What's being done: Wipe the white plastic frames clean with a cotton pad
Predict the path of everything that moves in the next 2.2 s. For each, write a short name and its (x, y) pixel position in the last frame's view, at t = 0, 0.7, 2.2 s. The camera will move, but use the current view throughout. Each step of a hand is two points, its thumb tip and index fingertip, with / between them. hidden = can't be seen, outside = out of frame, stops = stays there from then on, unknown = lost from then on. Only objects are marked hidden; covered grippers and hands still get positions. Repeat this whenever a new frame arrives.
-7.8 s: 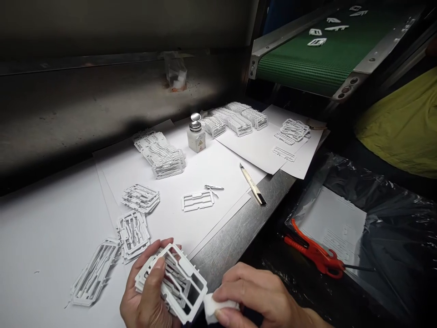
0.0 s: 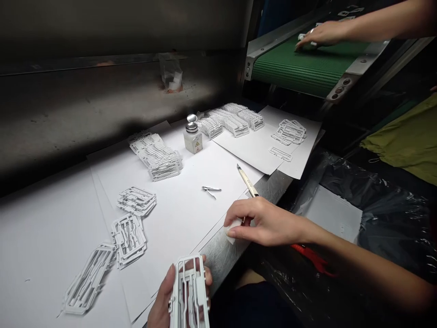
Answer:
white cotton pad: (233, 230) (217, 295) (241, 316)
single white plastic frame: hidden (183, 286) (206, 286)
right hand: (231, 236)/(227, 231) (219, 303)/(210, 290) (221, 293)/(230, 301)

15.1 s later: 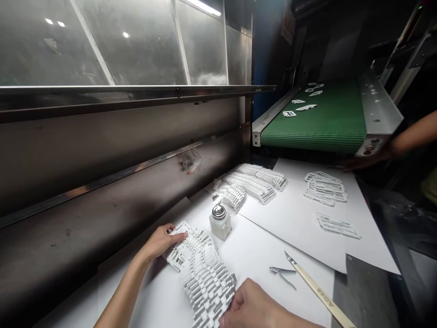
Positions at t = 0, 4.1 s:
long stack of white plastic frames: (202, 275) outside

